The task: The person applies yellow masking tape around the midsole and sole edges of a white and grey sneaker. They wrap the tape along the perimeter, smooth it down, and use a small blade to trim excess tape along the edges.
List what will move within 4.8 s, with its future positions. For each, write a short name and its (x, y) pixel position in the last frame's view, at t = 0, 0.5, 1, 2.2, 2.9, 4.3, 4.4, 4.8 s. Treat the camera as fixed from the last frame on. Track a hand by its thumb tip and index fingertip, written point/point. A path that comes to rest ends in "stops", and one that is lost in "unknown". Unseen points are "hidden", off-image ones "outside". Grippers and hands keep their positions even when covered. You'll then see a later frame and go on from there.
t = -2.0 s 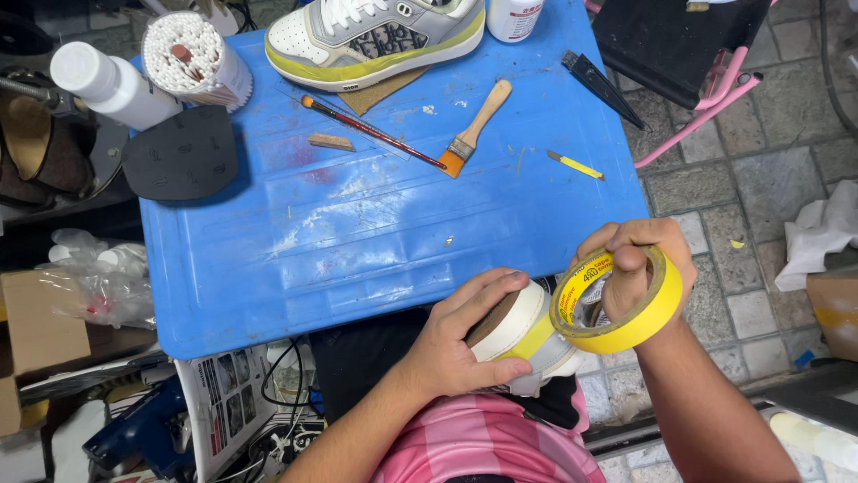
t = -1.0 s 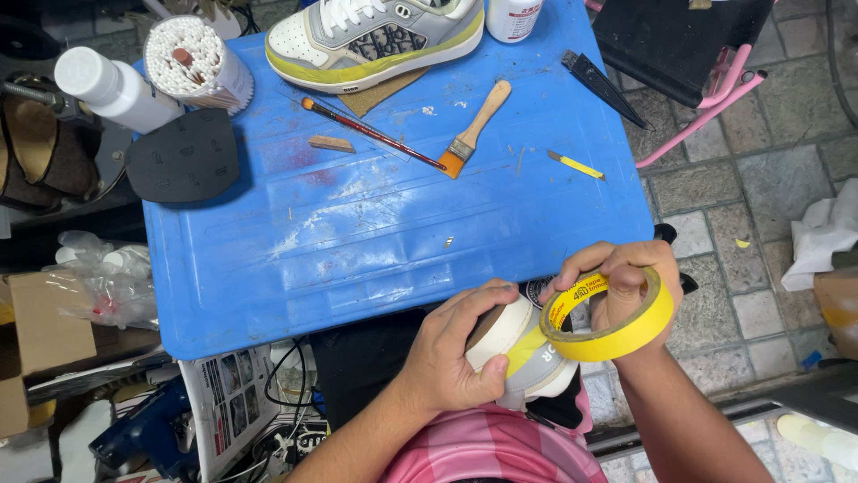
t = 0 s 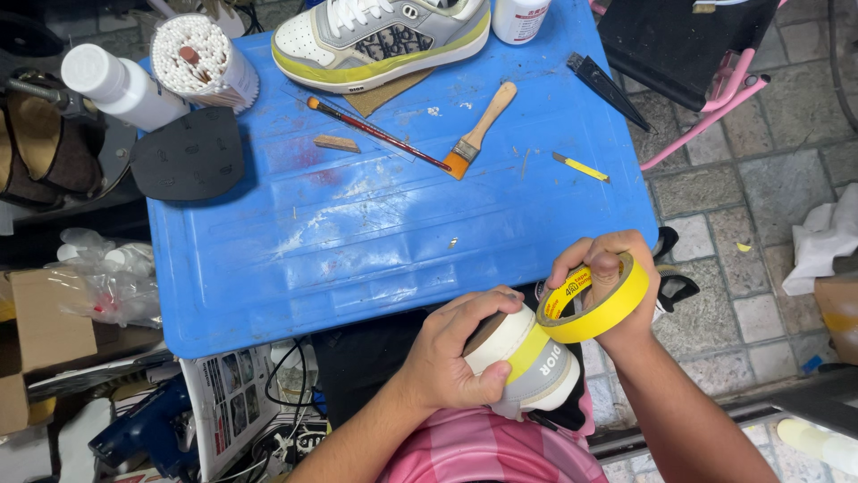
white and grey sneaker with brown sole: (526, 361) (463, 363) (466, 384) (459, 391) (412, 390) (419, 387) (419, 387) (410, 395)
roll of yellow masking tape: (593, 298) (543, 322) (564, 373) (563, 359) (510, 381) (520, 379) (520, 380) (501, 394)
left hand: (512, 367)/(511, 302) (435, 350)/(468, 298) (452, 379)/(481, 315) (441, 385)/(479, 327) (385, 362)/(436, 330) (411, 375)/(441, 338) (411, 376)/(441, 340) (400, 380)/(432, 347)
right hand: (605, 260)/(592, 254) (557, 325)/(556, 300) (637, 438)/(581, 372) (600, 375)/(573, 340) (540, 422)/(516, 379) (541, 398)/(532, 385) (536, 397)/(523, 381) (512, 408)/(458, 386)

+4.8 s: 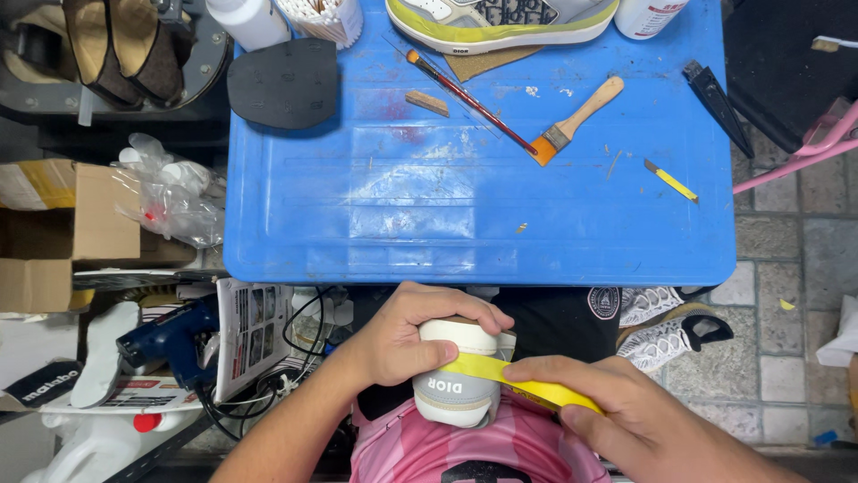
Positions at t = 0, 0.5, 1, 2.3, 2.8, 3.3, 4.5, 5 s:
white and grey sneaker with brown sole: (461, 369) (456, 373) (452, 368) (448, 363) (448, 363) (446, 362) (471, 341) (548, 262)
roll of yellow masking tape: (552, 394) (537, 394) (538, 389) (535, 369) (534, 349) (537, 362) (559, 361) (579, 312)
left hand: (456, 352)/(492, 329) (417, 360)/(458, 324) (421, 352)/(453, 326) (432, 359)/(447, 320) (432, 359)/(444, 319) (429, 359)/(443, 319) (419, 333)/(423, 289) (467, 277)/(473, 240)
right hand: (561, 412)/(509, 374) (537, 439)/(480, 382) (535, 418)/(472, 376) (537, 387)/(462, 360) (532, 386)/(472, 361) (529, 378)/(462, 353) (591, 407)/(549, 330) (585, 398)/(531, 340)

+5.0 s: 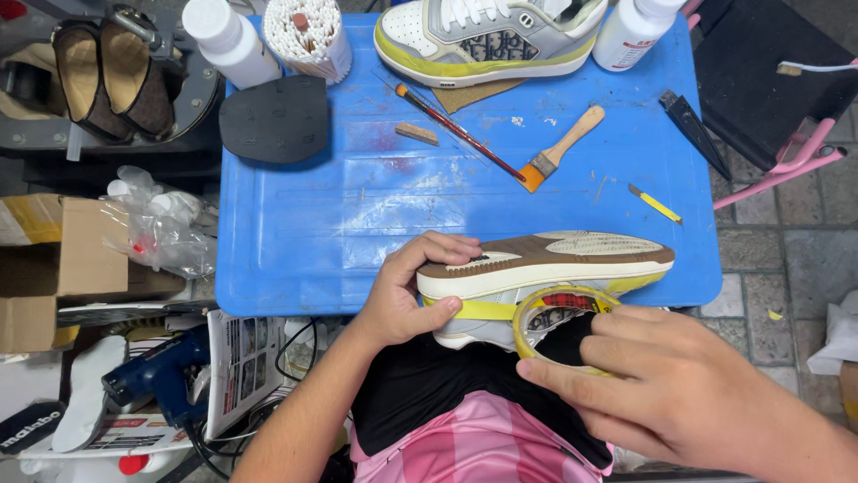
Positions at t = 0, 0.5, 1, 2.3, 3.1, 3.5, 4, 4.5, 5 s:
white and grey sneaker with brown sole: (536, 282) (544, 278) (548, 278) (546, 277) (545, 271) stops
roll of yellow masking tape: (570, 330) (587, 327) (592, 330) (636, 310) (638, 290) (644, 301) (627, 298) (619, 284) (621, 284)
left hand: (460, 301)/(463, 265) (464, 332)/(478, 274) (471, 326)/(485, 274) (469, 326)/(483, 275) (470, 321)/(480, 278) (472, 324)/(482, 278) (470, 311)/(478, 273) (473, 312)/(472, 271) (484, 314)/(471, 274)
right hand: (581, 415)/(525, 361) (576, 419)/(542, 369) (564, 390)/(515, 324) (597, 370)/(529, 310) (627, 372)/(532, 299) (600, 372)/(587, 306) (557, 318)/(595, 313) (534, 296)/(572, 302) (539, 295)/(561, 294)

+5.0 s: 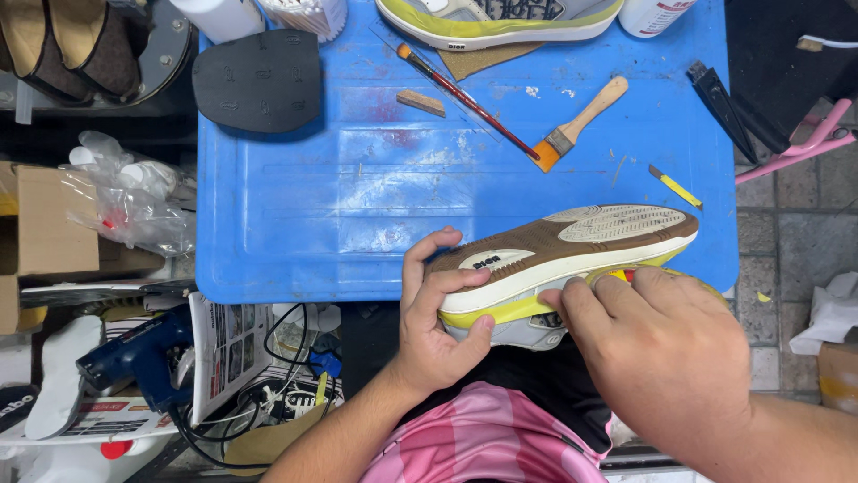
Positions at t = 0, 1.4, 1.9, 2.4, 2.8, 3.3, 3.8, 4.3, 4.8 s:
left hand: (490, 318)/(478, 274) (497, 316)/(483, 280) (502, 315)/(481, 281) (498, 315)/(481, 283) (493, 317)/(481, 281) (497, 318)/(479, 280) (500, 320)/(479, 281) (518, 313)/(482, 279) (534, 303)/(533, 257)
right hand: (556, 304)/(581, 304) (560, 313)/(582, 320) (561, 306)/(585, 316) (559, 306)/(580, 313) (558, 306)/(581, 311) (570, 314)/(566, 295) (559, 305)/(579, 312) (553, 296)/(578, 297) (559, 297)/(578, 298)

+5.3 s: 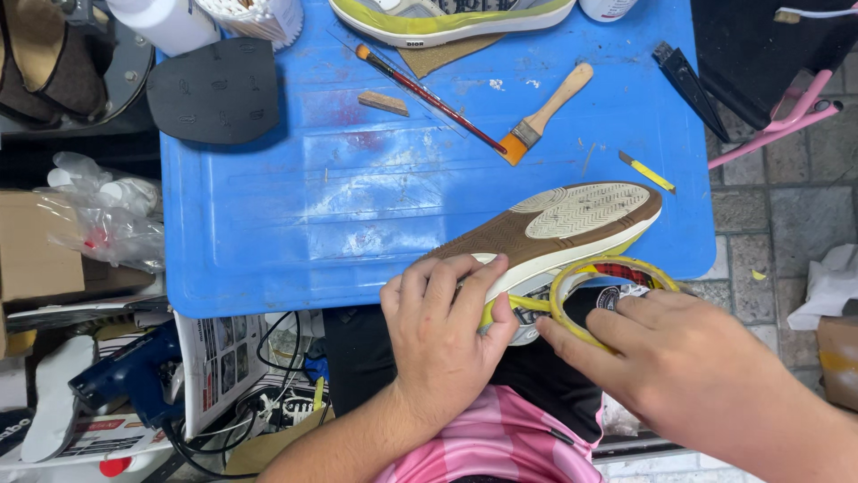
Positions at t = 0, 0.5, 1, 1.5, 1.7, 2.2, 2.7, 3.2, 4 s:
roll of yellow masking tape: (617, 306) (640, 287) (647, 293) (653, 292) (651, 289) (651, 283) (646, 287) (641, 293) (635, 289)
left hand: (502, 300)/(499, 259) (500, 301)/(498, 260) (500, 301)/(498, 260) (498, 302)/(500, 262) (498, 302)/(500, 262) (499, 301)/(501, 262) (498, 302)/(498, 260) (494, 299)/(494, 259) (518, 285)/(525, 242)
right hand: (612, 369)/(555, 324) (621, 349)/(550, 293) (615, 347)/(548, 287) (610, 347)/(548, 291) (608, 339)/(546, 290) (603, 339)/(549, 289) (597, 338)/(540, 285) (600, 338)/(538, 283) (600, 367)/(569, 325)

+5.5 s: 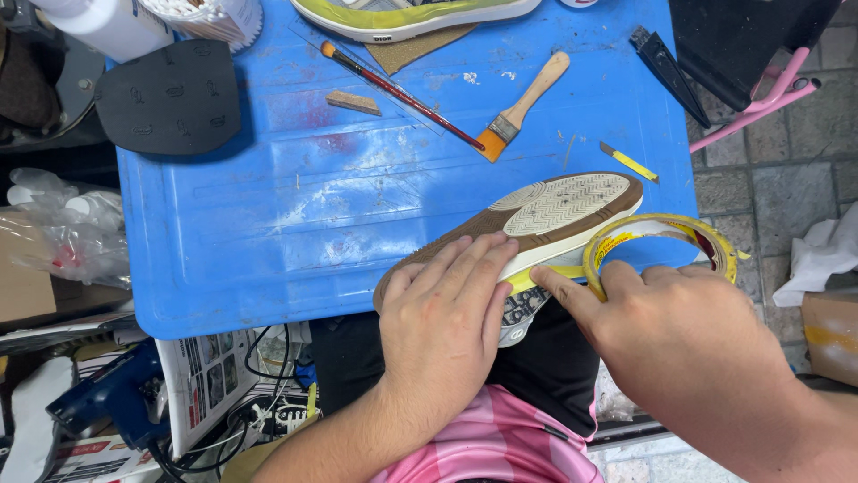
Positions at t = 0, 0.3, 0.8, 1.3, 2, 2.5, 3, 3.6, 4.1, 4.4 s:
roll of yellow masking tape: (660, 263) (654, 263) (652, 259) (652, 259) (640, 264) (659, 262) (664, 259) (672, 258) (668, 259) (662, 261)
left hand: (505, 289)/(506, 243) (503, 293)/(505, 240) (481, 294)/(492, 231) (452, 317)/(476, 241) (521, 266)/(522, 222) (527, 266)/(531, 226) (519, 267)/(525, 224) (519, 265)/(525, 223) (524, 264)/(520, 224) (531, 257)/(519, 221)
right hand: (618, 320)/(558, 268) (612, 325)/(550, 269) (614, 323)/(545, 265) (602, 321)/(548, 267) (605, 343)/(568, 296) (629, 329)/(570, 268) (622, 320)/(567, 264) (626, 317)/(569, 262) (615, 312)/(562, 261) (616, 313)/(562, 259)

